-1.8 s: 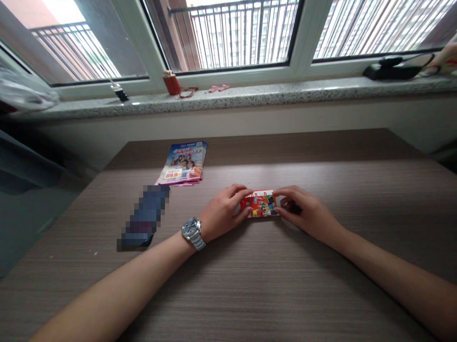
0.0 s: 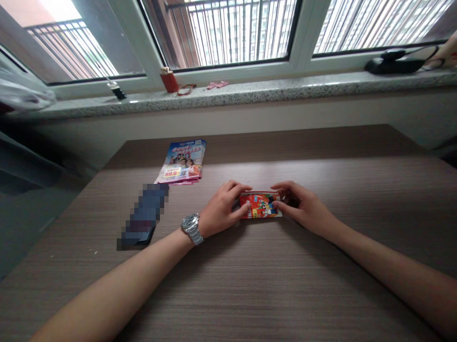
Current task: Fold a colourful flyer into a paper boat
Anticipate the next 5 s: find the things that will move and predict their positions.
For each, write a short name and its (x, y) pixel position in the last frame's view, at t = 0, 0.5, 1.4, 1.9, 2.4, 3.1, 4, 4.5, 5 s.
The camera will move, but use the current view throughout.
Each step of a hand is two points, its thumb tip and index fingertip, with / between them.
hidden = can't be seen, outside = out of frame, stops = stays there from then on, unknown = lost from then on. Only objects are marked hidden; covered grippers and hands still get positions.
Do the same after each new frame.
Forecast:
left hand: (249, 206)/(253, 192) (251, 204)/(255, 195) (249, 206)/(256, 197) (252, 206)/(255, 196) (252, 204)/(254, 198) (251, 204)/(255, 199) (253, 204)/(256, 201) stops
right hand: (276, 205)/(273, 191) (275, 204)/(272, 194) (275, 202)/(273, 197) (274, 203)/(273, 195) (274, 203)/(273, 197) (271, 203)/(270, 201) (270, 203)/(271, 199) stops

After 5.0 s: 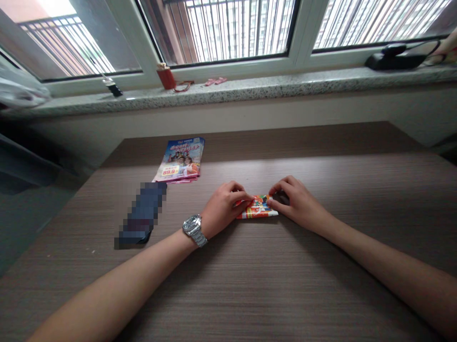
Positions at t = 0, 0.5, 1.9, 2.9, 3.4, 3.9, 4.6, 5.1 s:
left hand: (250, 203)/(254, 202) (250, 204)/(254, 202) (249, 209)/(257, 204) (251, 227)/(260, 216) (233, 234)/(248, 222) (232, 235)/(245, 224) (242, 232)/(241, 226) (256, 221)/(260, 218)
right hand: (269, 201)/(271, 196) (270, 201)/(269, 199) (274, 234)/(258, 213) (274, 239)/(258, 215) (275, 241)/(258, 216) (279, 244)/(260, 216) (290, 241)/(270, 217) (280, 227)/(268, 220)

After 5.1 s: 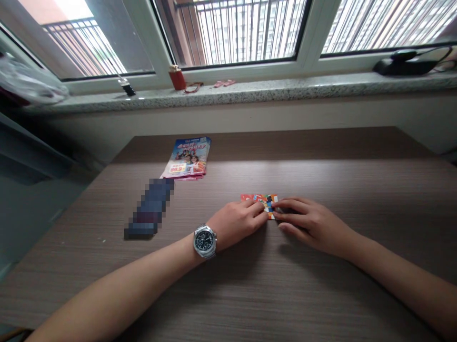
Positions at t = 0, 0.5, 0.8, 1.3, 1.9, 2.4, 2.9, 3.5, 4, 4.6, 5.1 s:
colourful folded paper flyer: (262, 204) (274, 204) (273, 202) (276, 220) (274, 216) (277, 209) (282, 229) (272, 222) (273, 222) (274, 220) (270, 222)
left hand: (261, 219)/(263, 217) (258, 207)/(265, 205) (264, 205)/(255, 203) (269, 203)/(267, 203) (264, 200)/(260, 203) (263, 198)/(259, 200) (271, 210)/(271, 210) (266, 202)/(265, 207) (272, 209)/(269, 210) (270, 208)/(269, 212) (269, 206)/(270, 211)
right hand: (284, 226)/(272, 219) (288, 215)/(281, 196) (288, 213)/(284, 206) (283, 217)/(279, 218) (285, 216)/(277, 212) (288, 210)/(284, 208) (288, 209)/(283, 209) (289, 204)/(287, 212) (287, 206)/(286, 214) (290, 203)/(288, 212) (286, 210)/(281, 212)

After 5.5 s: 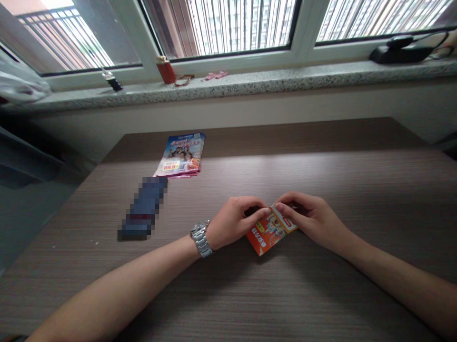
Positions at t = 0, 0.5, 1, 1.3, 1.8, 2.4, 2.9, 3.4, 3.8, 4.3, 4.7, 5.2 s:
colourful folded paper flyer: (271, 229) (274, 220) (272, 218) (269, 218) (271, 210) (274, 207) (270, 207) (272, 206) (270, 206) (268, 205) stops
left hand: (270, 212)/(268, 219) (265, 208)/(258, 217) (262, 204)/(246, 215) (260, 204)/(240, 213) (252, 195)/(248, 201) (259, 216)/(268, 201) (260, 215)/(269, 201) (259, 214)/(267, 201) (255, 215)/(260, 200) (252, 213)/(259, 201) (249, 210)/(259, 199) (256, 216)/(261, 202)
right hand: (278, 209)/(275, 213) (281, 201)/(281, 208) (282, 198)/(283, 207) (282, 201)/(281, 208) (285, 199)/(283, 203) (287, 197)/(283, 190) (274, 216)/(264, 194) (284, 208)/(272, 194) (296, 206)/(280, 193) (294, 206)/(281, 193) (289, 214)/(275, 200) (285, 217)/(272, 204)

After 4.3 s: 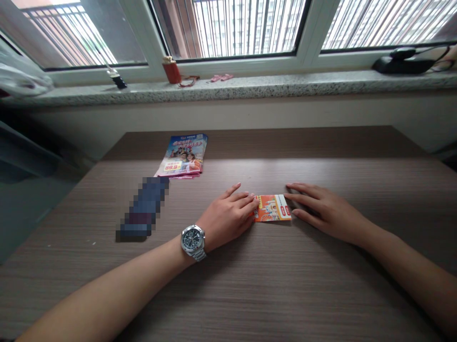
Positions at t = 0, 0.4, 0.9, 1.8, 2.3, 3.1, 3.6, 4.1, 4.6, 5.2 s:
colourful folded paper flyer: (271, 208) (270, 208) (269, 207) (270, 200) (269, 194) (264, 194) (265, 196) (267, 198) (262, 196) (259, 195)
left hand: (255, 216)/(262, 204) (252, 213)/(262, 202) (259, 219)/(264, 205) (267, 238)/(274, 225) (267, 233)/(277, 211) (262, 223)/(269, 203) (261, 225)/(270, 207) (265, 231)/(273, 214) stops
right hand: (298, 210)/(284, 197) (292, 218)/(278, 203) (288, 222)/(275, 207) (292, 202)/(285, 200) (302, 191)/(302, 194) (292, 210)/(295, 209) (295, 212)/(285, 209) (291, 210)/(283, 209) (277, 200)/(273, 194) (272, 197)/(270, 196)

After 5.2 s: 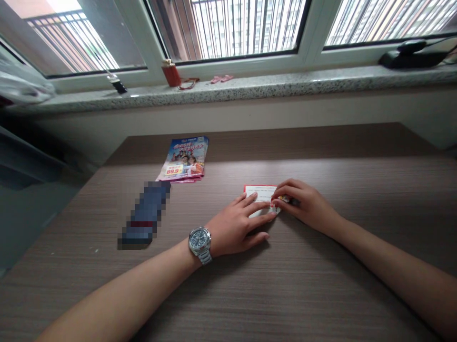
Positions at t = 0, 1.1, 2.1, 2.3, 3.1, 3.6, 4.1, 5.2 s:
left hand: (268, 237)/(279, 217) (264, 239)/(273, 213) (265, 236)/(272, 211) (263, 235)/(272, 211) (263, 231)/(272, 211) (260, 232)/(271, 214) stops
right hand: (277, 201)/(274, 200) (281, 217)/(265, 203) (280, 215)/(265, 199) (281, 215)/(266, 200) (281, 217)/(266, 202) (282, 218)/(266, 202) (282, 219)/(266, 209) (282, 219)/(265, 205)

